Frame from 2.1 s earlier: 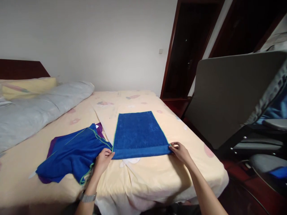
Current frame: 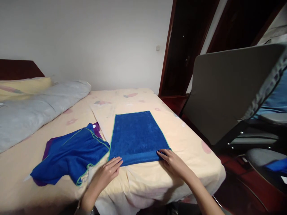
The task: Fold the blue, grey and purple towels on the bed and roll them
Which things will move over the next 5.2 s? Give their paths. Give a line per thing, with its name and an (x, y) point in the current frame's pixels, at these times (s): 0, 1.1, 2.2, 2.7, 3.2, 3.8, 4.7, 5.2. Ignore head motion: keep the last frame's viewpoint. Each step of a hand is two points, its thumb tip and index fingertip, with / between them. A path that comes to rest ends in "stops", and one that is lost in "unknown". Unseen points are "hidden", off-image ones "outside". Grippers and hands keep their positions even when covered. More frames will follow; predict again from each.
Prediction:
left hand: (117, 168)/(124, 162) (112, 150)/(111, 154) (112, 153)/(111, 152) (118, 164)/(122, 158) (115, 166)/(124, 155) (112, 150)/(112, 151) (111, 151)/(108, 150) (115, 163)/(122, 154)
right hand: (165, 159)/(156, 152) (167, 141)/(167, 142) (172, 144)/(174, 144) (166, 154)/(163, 150) (168, 156)/(160, 148) (169, 142)/(167, 141) (172, 140)/(173, 140) (172, 156)/(162, 147)

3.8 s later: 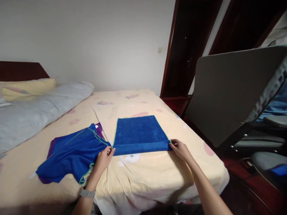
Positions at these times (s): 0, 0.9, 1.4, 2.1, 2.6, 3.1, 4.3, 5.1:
blue plush towel with green trim: (139, 135) (141, 137) (141, 140) (141, 134) (140, 134) (142, 142) (142, 142) (141, 137)
left hand: (114, 150)/(114, 151) (113, 152)/(110, 150) (117, 163)/(124, 155) (115, 146)/(115, 146) (116, 146)/(114, 150) (114, 157)/(114, 153) (116, 164)/(123, 156) (117, 146)/(114, 150)
right hand: (171, 144)/(169, 142) (174, 142)/(175, 142) (174, 158)/(164, 148) (169, 139)/(170, 137) (168, 138)/(168, 142) (174, 147)/(175, 147) (173, 158)/(164, 146) (170, 139)/(170, 140)

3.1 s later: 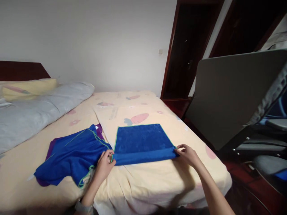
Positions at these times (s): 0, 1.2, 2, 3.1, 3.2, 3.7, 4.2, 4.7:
blue plush towel with green trim: (143, 144) (143, 144) (142, 138) (145, 147) (146, 149) (145, 148) (144, 142) (146, 149)
left hand: (114, 158)/(114, 154) (116, 166)/(124, 158) (117, 147)/(115, 152) (116, 156)/(116, 154) (117, 159)/(118, 158) (115, 161)/(118, 159) (119, 149)/(117, 149) (116, 155)/(115, 152)
right hand: (175, 149)/(177, 149) (174, 160)/(165, 147) (171, 141)/(171, 142) (178, 149)/(175, 147) (179, 154)/(176, 152) (180, 157)/(173, 151) (173, 142)/(173, 140) (177, 147)/(177, 145)

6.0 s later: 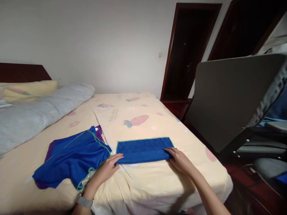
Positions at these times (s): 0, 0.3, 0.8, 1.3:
blue plush towel with green trim: (145, 150) (144, 146) (143, 144) (145, 147)
left hand: (117, 164)/(124, 157) (116, 149)/(116, 144) (120, 153)/(124, 147) (118, 141)/(119, 140)
right hand: (173, 158)/(164, 149) (173, 145)/(171, 138) (169, 147)/(163, 140) (170, 137)/(169, 135)

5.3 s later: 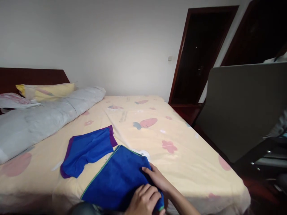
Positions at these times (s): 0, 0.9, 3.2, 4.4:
blue smooth towel with green trim: (121, 181) (129, 183) (156, 186) (146, 143)
left hand: (162, 209)/(162, 199) (124, 152)/(124, 148) (99, 110)/(94, 111) (120, 164)/(118, 168)
right hand: (142, 168)/(141, 166) (148, 176)/(150, 174) (220, 117)/(215, 121) (180, 163)/(180, 166)

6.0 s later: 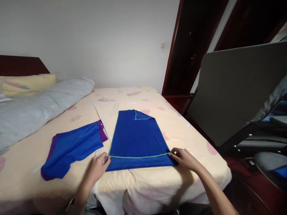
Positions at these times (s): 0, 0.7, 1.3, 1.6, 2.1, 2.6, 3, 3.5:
blue smooth towel with green trim: (138, 140) (138, 140) (138, 140) (138, 141) (138, 140) (138, 135) (138, 134) (139, 139)
left hand: (110, 157)/(108, 161) (106, 160)/(108, 157) (110, 163)/(114, 162) (105, 160)/(107, 160) (109, 169)/(115, 167) (113, 153)/(112, 152) (109, 149)/(110, 148) (112, 155)/(113, 155)
right hand: (169, 152)/(170, 155) (172, 155)/(174, 156) (168, 158)/(167, 158) (170, 157)/(168, 158) (171, 165)/(164, 162) (168, 148)/(167, 150) (169, 144)/(168, 147) (170, 151)/(170, 152)

